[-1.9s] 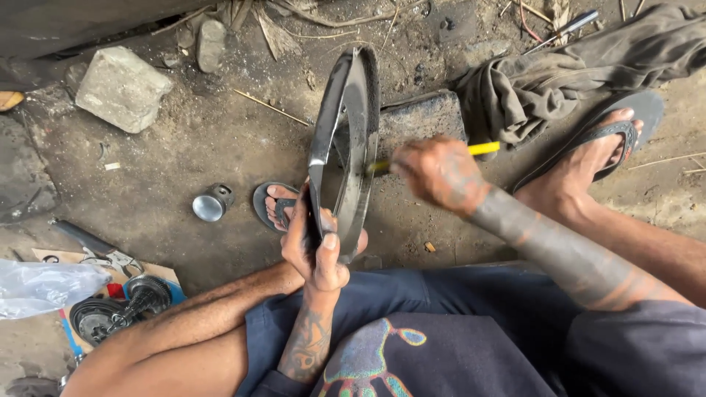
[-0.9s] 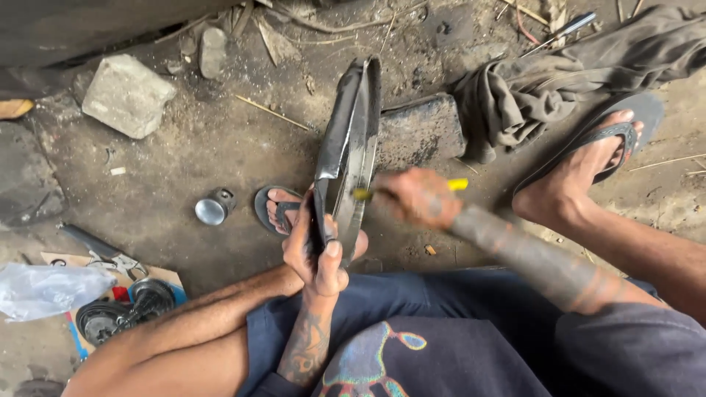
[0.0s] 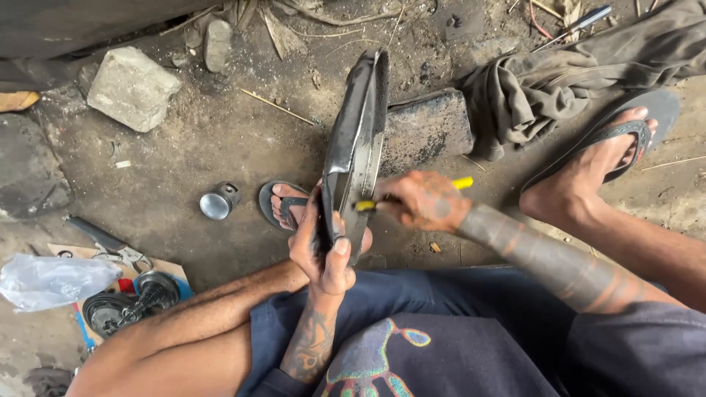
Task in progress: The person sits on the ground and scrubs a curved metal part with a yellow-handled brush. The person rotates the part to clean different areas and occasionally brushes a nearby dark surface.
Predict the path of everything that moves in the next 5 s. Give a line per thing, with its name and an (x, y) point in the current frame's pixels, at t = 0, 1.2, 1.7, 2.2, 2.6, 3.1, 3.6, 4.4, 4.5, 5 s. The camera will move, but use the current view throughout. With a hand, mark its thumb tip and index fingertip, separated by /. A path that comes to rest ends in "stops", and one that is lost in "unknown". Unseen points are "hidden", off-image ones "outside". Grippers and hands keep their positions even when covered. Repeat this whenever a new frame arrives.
ring-shaped metal cover: (355, 157) (347, 151) (363, 154) (346, 164) (285, 202) (280, 268) (354, 180) (336, 167) (335, 169) (326, 149)
yellow-handled brush: (414, 194) (420, 193) (435, 174) (466, 155) (554, 93) (618, 163) outside (642, 44) (646, 44) (562, 42)
left hand: (342, 239)/(319, 182) (333, 236)/(312, 180) (347, 243)/(332, 186) (321, 285)/(320, 234) (255, 395)/(239, 342) outside/(206, 267) (343, 187)/(336, 157) (304, 190)/(301, 156) (336, 230)/(288, 166) (299, 208)/(284, 173)
right hand: (385, 206)/(389, 213) (391, 198)/(385, 199) (397, 178)/(390, 177) (420, 164)/(426, 156) (551, 67)/(560, 72) (652, 118)/(647, 136) outside (645, 52)/(640, 36) (644, 57)/(639, 44) (549, 42)/(552, 26)

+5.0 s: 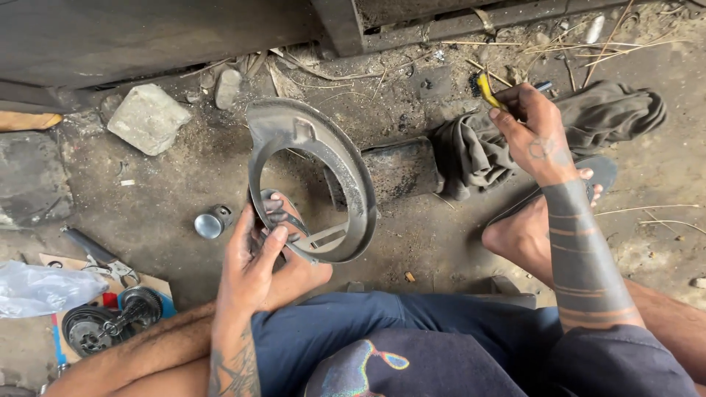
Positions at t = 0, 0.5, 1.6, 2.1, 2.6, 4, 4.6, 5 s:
yellow-handled brush: (505, 110) (491, 109) (378, 206) (386, 186) (384, 197) (390, 218) (354, 251) (372, 202)
left hand: (282, 229)/(273, 200) (333, 256)/(250, 196) (307, 241)/(287, 175) (295, 243)/(271, 178) (276, 235)/(246, 176) (291, 258)/(262, 195) (279, 253)/(255, 195) (290, 263)/(269, 202)
right hand: (495, 109)/(497, 97) (479, 110)/(481, 99) (360, 214)/(355, 210) (371, 191)/(374, 190) (356, 206)/(362, 205) (369, 225)/(372, 225) (335, 261)/(337, 255) (349, 216)/(348, 214)

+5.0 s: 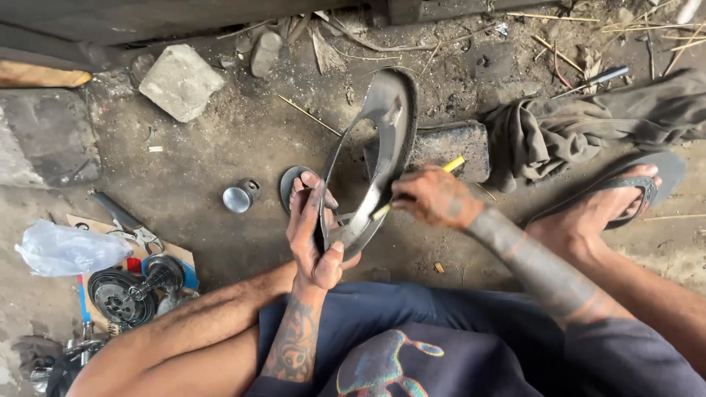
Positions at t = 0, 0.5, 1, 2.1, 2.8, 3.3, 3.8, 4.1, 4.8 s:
ring-shaped metal cover: (368, 163) (371, 163) (370, 160) (371, 157) (366, 163) (356, 157) (356, 168) (350, 166) (347, 168)
yellow-handled brush: (417, 189) (408, 206) (406, 203) (412, 193) (450, 147) (419, 167) (453, 135) (440, 143) (422, 142)
left hand: (339, 249)/(320, 183) (341, 246)/(325, 181) (343, 240)/(326, 174) (342, 235)/(320, 161) (342, 232)/(320, 157) (332, 219)/(308, 145) (315, 208)/(298, 140) (301, 190)/(294, 133) (292, 183)/(298, 135)
right hand: (391, 203)/(389, 200) (388, 220)/(387, 219) (381, 218)/(380, 219) (387, 211)/(392, 210) (420, 154)/(424, 156) (390, 185)/(394, 182) (425, 154)/(426, 155) (419, 158)/(415, 159) (406, 162)/(406, 165)

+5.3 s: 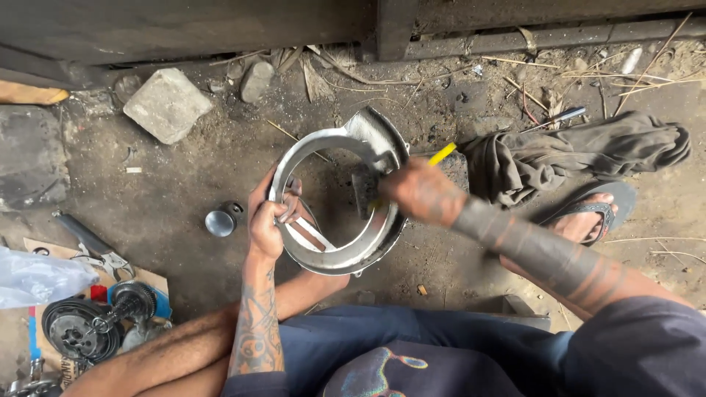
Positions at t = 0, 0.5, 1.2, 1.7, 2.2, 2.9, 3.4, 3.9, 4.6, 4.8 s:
ring-shaped metal cover: (339, 193) (341, 193) (341, 203) (342, 203) (345, 201) (352, 217) (357, 217) stops
yellow-handled brush: (413, 175) (414, 177) (420, 189) (407, 169) (413, 175) (423, 137) (397, 141) (396, 145) (409, 133) (407, 131)
left hand: (287, 209)/(295, 163) (288, 210)/(293, 159) (289, 211)/(296, 167) (289, 207)/(300, 172) (292, 204)/(302, 165) (301, 210)/(312, 171) (307, 210)/(317, 169) (312, 212)/(319, 165) (307, 212)/(316, 170) (307, 214)/(318, 171)
right hand: (394, 195)/(389, 196) (390, 196)/(391, 197) (392, 210)/(395, 210) (386, 188)/(385, 184) (393, 192)/(397, 190) (388, 161)/(398, 158) (373, 167)/(377, 164) (378, 159)/(385, 161) (381, 158)/(393, 159) (388, 155)/(394, 156)

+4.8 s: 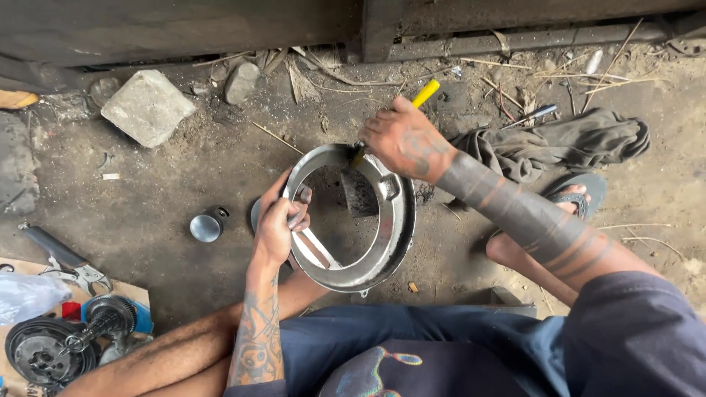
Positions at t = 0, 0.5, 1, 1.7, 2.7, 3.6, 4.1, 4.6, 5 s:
ring-shaped metal cover: (350, 215) (351, 213) (366, 194) (388, 178) (391, 175) (395, 174) (391, 166) (389, 172) (384, 170)
yellow-handled brush: (394, 125) (412, 125) (460, 146) (419, 238) (428, 195) (426, 186) (448, 143) (426, 183) (441, 175)
left hand: (299, 209)/(308, 166) (300, 211)/(310, 170) (316, 228)/(299, 183) (362, 230)/(344, 164) (370, 226)/(359, 154) (357, 221)/(346, 150) (369, 220)/(353, 148) (370, 217)/(356, 143) (364, 216)/(347, 149)
right hand: (376, 149)/(382, 150) (384, 150)/(390, 146) (451, 141)/(446, 136) (408, 232)/(401, 223) (418, 203)/(419, 207) (437, 169)/(443, 180) (431, 155)/(436, 163) (407, 198)/(409, 195) (410, 196)/(413, 193)

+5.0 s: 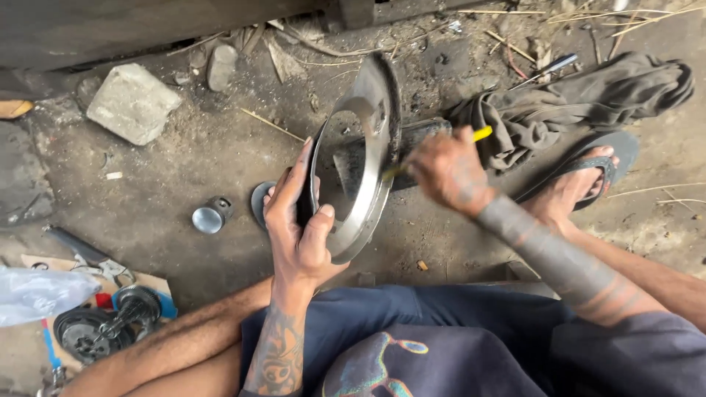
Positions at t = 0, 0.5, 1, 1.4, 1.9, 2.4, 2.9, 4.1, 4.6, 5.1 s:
ring-shaped metal cover: (353, 161) (351, 162) (339, 168) (347, 170) (341, 170) (357, 189) (361, 168) (332, 173) (338, 167) (341, 171)
yellow-handled brush: (437, 152) (440, 178) (426, 206) (435, 148) (435, 131) (434, 144) (430, 160) (413, 152) (418, 139) (411, 138)
left hand: (333, 214)/(312, 141) (321, 209)/(301, 145) (306, 205)/(287, 143) (314, 202)/(304, 141) (313, 210)/(269, 141) (322, 253)/(284, 201) (366, 246)/(337, 197) (312, 208)/(307, 192) (356, 238)/(296, 167) (351, 243)/(312, 174)
right hand: (405, 177)/(409, 173) (418, 200)/(417, 196) (404, 217)/(407, 216) (408, 173)/(410, 175) (407, 149)/(409, 143) (411, 148)/(413, 152) (405, 160)/(408, 162) (400, 166)/(399, 173) (398, 154)/(406, 157) (394, 157)/(399, 159)

